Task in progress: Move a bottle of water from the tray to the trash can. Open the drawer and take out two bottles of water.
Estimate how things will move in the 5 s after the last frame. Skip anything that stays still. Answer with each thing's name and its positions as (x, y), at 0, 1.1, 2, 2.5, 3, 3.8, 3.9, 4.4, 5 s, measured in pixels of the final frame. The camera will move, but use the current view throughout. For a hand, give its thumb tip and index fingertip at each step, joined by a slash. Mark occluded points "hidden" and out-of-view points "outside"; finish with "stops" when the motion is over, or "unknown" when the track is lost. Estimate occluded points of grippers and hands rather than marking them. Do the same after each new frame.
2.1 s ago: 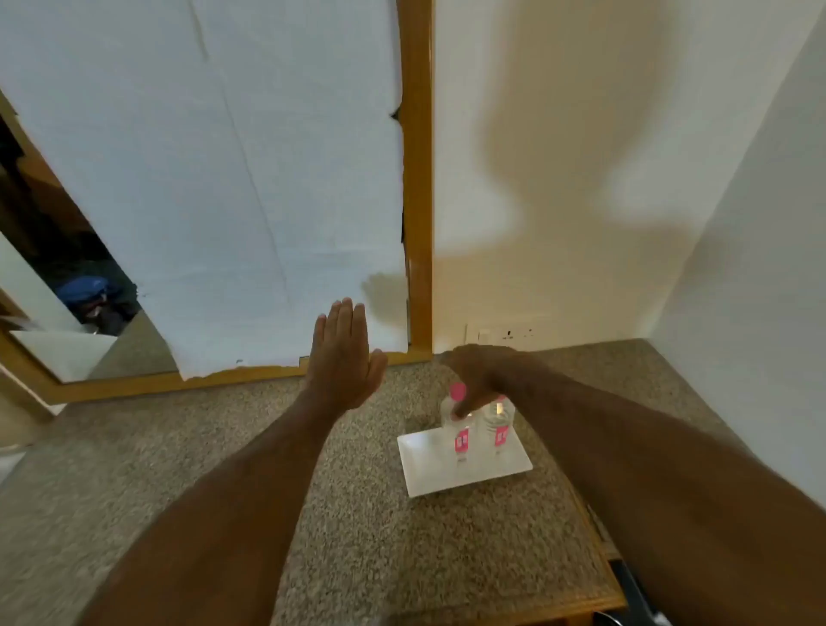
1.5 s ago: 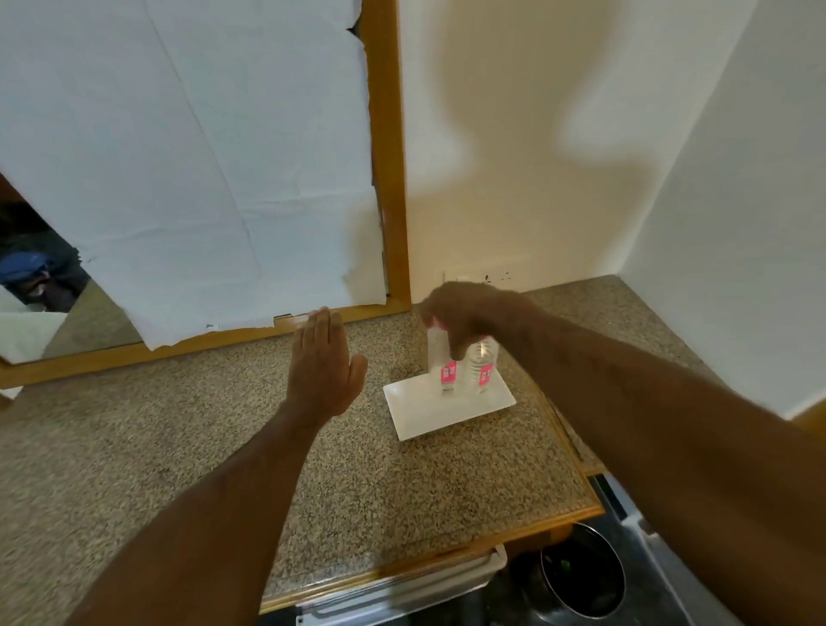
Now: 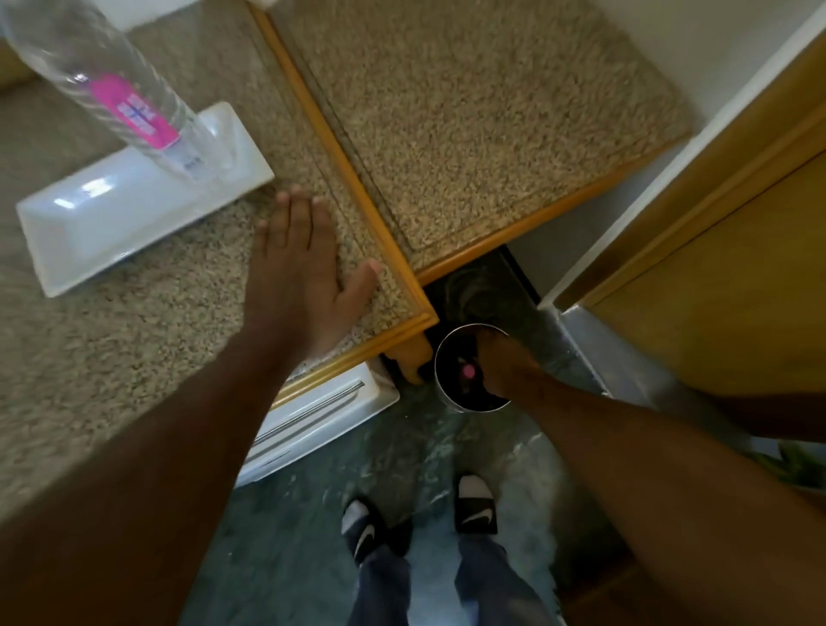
white mini fridge door: (316, 423) (316, 419) (311, 422) (306, 430) (309, 442) (347, 477) (360, 482) (393, 526) (400, 517)
left hand: (367, 261)/(316, 204) (195, 507)/(178, 481) (203, 509)/(181, 485) (203, 511)/(184, 484) (215, 537)/(194, 511) outside/(285, 597) outside/(309, 609) (305, 561)/(300, 539) (338, 462)/(356, 446)
right hand: (480, 374)/(480, 339) (258, 482)/(266, 445) (265, 468)/(265, 442) (269, 474)/(263, 444) (282, 489)/(269, 461) (313, 540)/(319, 509) (322, 544)/(331, 515) (364, 550)/(380, 515) (375, 546)/(381, 522)

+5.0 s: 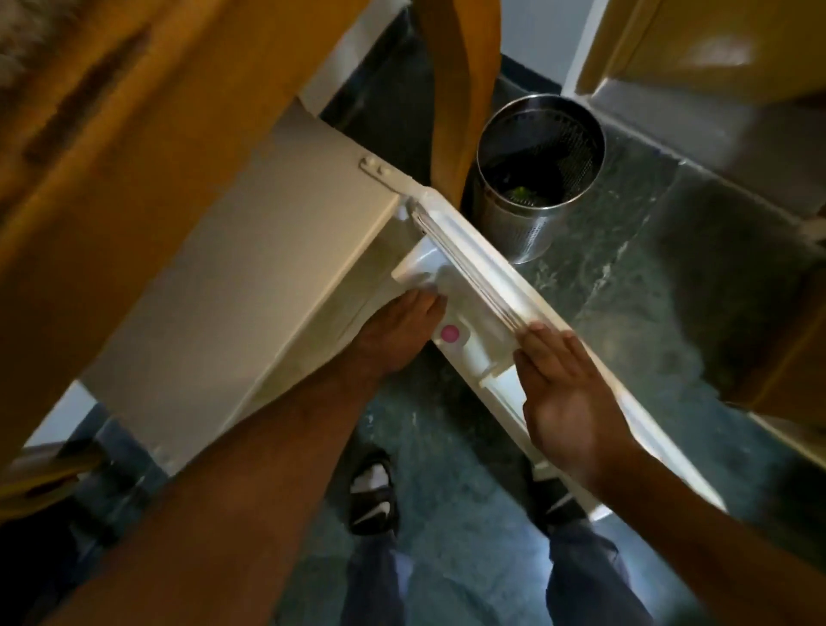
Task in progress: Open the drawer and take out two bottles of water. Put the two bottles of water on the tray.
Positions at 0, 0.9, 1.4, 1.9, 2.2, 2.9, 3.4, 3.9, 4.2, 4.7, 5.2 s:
white mini fridge door: (536, 355) (539, 364) (539, 364) (539, 364) (529, 387) (358, 388) (319, 348) outside outside outside hidden
clear water bottle with pink cap and label: (406, 313) (423, 322) (418, 380) (654, 301) (607, 361) (417, 372) (373, 395) hidden hidden hidden hidden
clear water bottle with pink cap and label: (453, 339) (431, 351) (483, 474) (721, 378) (635, 410) (446, 466) (458, 437) hidden hidden hidden hidden
left hand: (421, 329)/(434, 301) (405, 321)/(410, 317) (400, 382)/(419, 342) (634, 290)/(666, 263) (590, 346)/(608, 340) (394, 366)/(404, 356) (348, 389)/(358, 378) unknown
right hand: (529, 388)/(521, 357) (432, 368)/(436, 343) (492, 508)/(526, 427) (729, 412)/(749, 367) (634, 438)/(645, 405) (447, 486)/(457, 452) (470, 453)/(471, 426) unknown

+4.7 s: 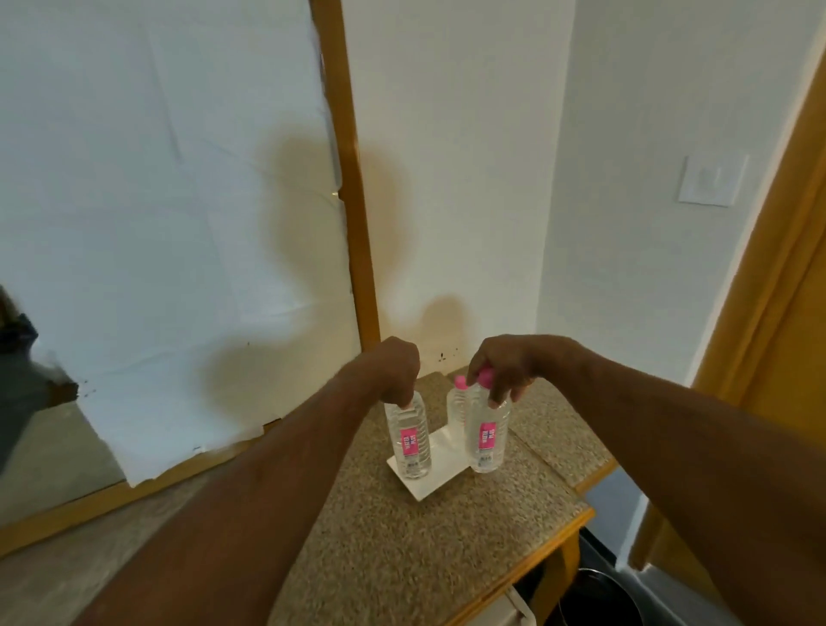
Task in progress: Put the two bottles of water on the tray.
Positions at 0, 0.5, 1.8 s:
clear water bottle with pink cap and label: (487, 423) (444, 408) (443, 419)
left hand: (407, 397)/(404, 382) (400, 399)/(396, 391) (412, 403)/(411, 398)
right hand: (501, 405)/(472, 385) (450, 392)/(432, 379) (446, 405)/(425, 396)

